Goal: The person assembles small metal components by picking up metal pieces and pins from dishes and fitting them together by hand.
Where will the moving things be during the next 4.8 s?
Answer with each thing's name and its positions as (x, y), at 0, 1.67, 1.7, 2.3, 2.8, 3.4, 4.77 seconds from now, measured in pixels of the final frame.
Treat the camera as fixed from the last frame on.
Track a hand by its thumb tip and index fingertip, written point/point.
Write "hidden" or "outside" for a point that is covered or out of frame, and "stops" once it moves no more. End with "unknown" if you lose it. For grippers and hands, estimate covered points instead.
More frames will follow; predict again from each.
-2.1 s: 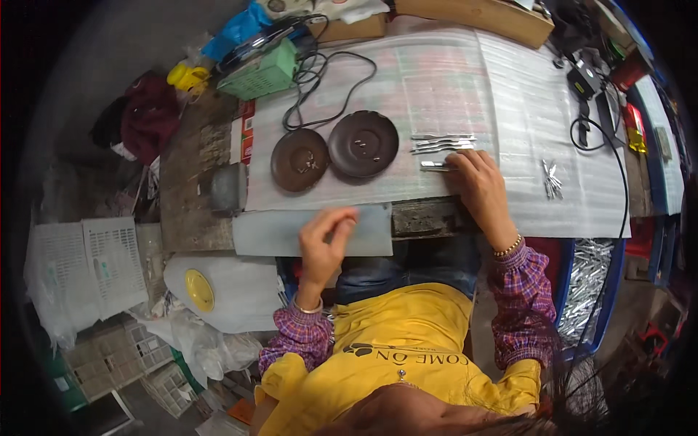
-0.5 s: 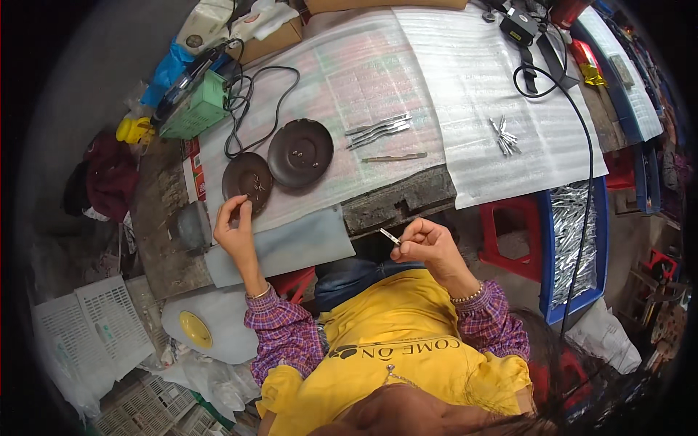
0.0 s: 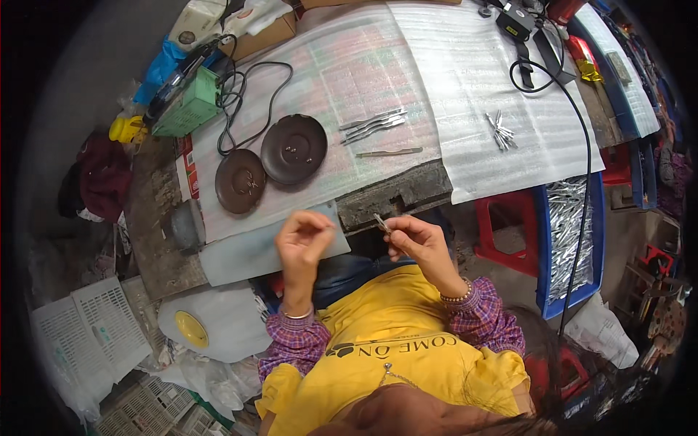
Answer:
slim silver metal clip: (384, 226) (379, 242) stops
left hand: (330, 230)/(323, 224) (381, 252)/(380, 244) stops
right hand: (395, 234)/(386, 226) (391, 249)/(389, 245) (391, 249)/(389, 246) (390, 252)/(389, 248) stops

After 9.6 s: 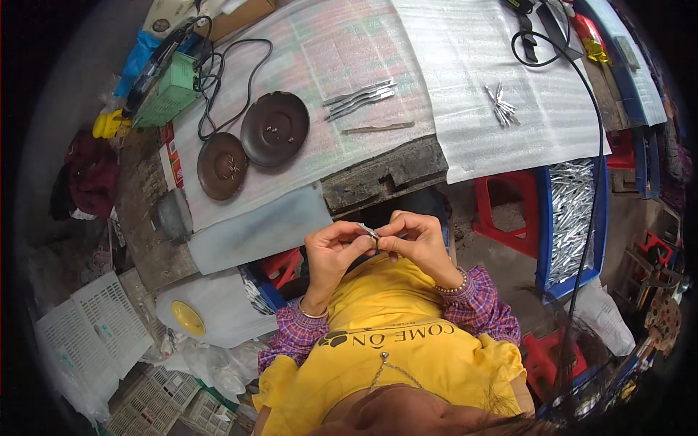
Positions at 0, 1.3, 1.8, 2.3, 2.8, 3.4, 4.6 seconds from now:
slim silver metal clip: (370, 231) (382, 226) (380, 219) (369, 227) (314, 221) (313, 206) (354, 214)
left hand: (367, 238)/(367, 230) (360, 223)/(364, 214) (365, 227)/(369, 219) (366, 232)/(366, 222) (310, 226)/(310, 220) (309, 217)/(307, 208) (345, 224)/(349, 215)
right hand: (381, 241)/(379, 238) (389, 232)/(393, 232) (389, 226)/(391, 224) (380, 236)/(378, 228) (350, 183)/(319, 173) (316, 168)/(309, 160) (357, 222)/(361, 215)

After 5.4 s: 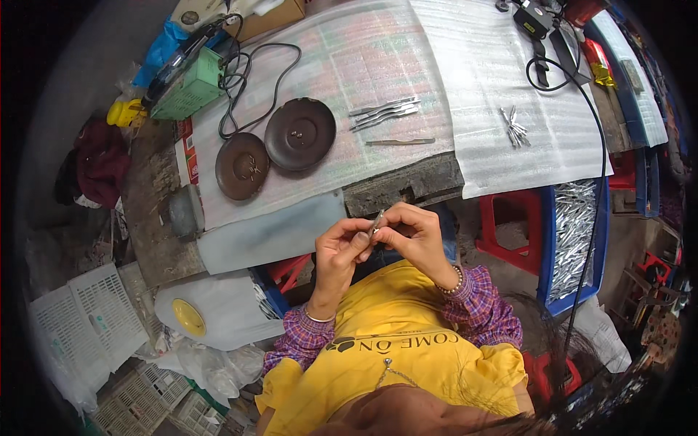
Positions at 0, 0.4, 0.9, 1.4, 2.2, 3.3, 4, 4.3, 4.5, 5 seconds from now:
slim silver metal clip: (374, 223) (371, 219) (372, 219) (373, 219) (373, 218) (375, 220) (381, 221) (380, 222) (305, 235) (323, 202)
left hand: (365, 233)/(369, 225) (362, 230)/(364, 221) (364, 230)/(366, 221) (365, 230)/(366, 223) (365, 229)/(367, 220) (366, 230)/(368, 223) (370, 231)/(370, 224) (370, 235)/(371, 227) (296, 239)/(297, 235) (311, 209)/(314, 203)
right hand: (377, 230)/(380, 225) (374, 226)/(374, 222) (377, 224)/(373, 223) (376, 227)/(374, 223) (377, 225)/(375, 220) (377, 231)/(379, 226) (388, 224)/(387, 216) (393, 217)/(392, 212) stops

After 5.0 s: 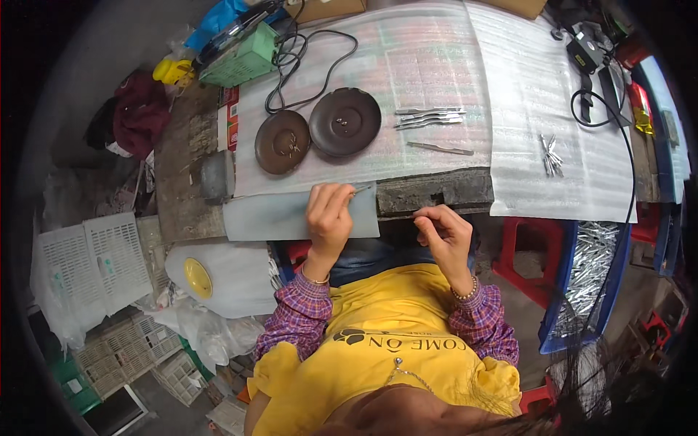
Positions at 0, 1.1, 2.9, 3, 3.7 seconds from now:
slim silver metal clip: (358, 191) (391, 216) (414, 224) (414, 224) (469, 205)
left hand: (345, 195)/(348, 190) (374, 219)/(378, 213) (391, 231)/(396, 224) stops
right hand: (421, 218)/(420, 216) (404, 231)/(403, 223) (424, 227)/(419, 218) (423, 227)/(418, 219) (478, 215)/(463, 218)

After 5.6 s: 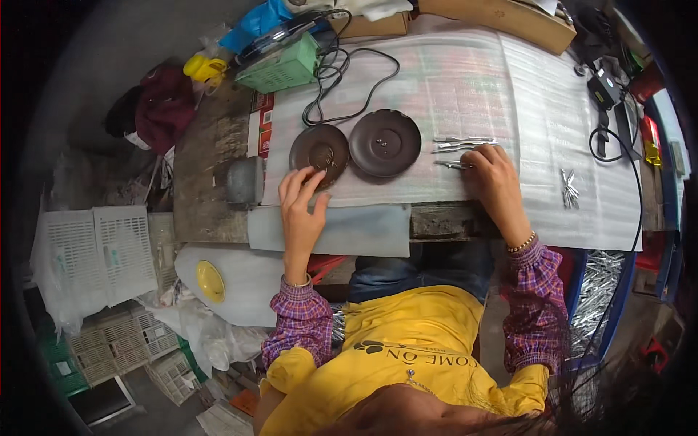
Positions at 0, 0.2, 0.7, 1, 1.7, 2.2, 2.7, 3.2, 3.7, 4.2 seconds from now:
slim silver metal clip: (455, 163) (455, 164) (444, 231) (438, 234) (427, 237) (423, 238) (422, 240) (421, 247) (419, 251) (419, 252)
left hand: (321, 197)/(320, 178) (321, 195)/(322, 172) (318, 191)/(316, 185) (327, 195)/(326, 191) (424, 246)/(417, 237) (420, 245)/(411, 233) (419, 245)/(411, 231) (420, 254)/(419, 241) (415, 259)/(417, 246) (416, 261)/(416, 247)
right hand: (471, 169)/(467, 158) (472, 171)/(472, 163) (442, 246)/(429, 239) (440, 249)/(430, 239) (434, 251)/(432, 239) (429, 251)/(430, 240) (429, 252)/(432, 244) (431, 257)/(428, 250) (427, 262)/(425, 255) (426, 264)/(424, 258)

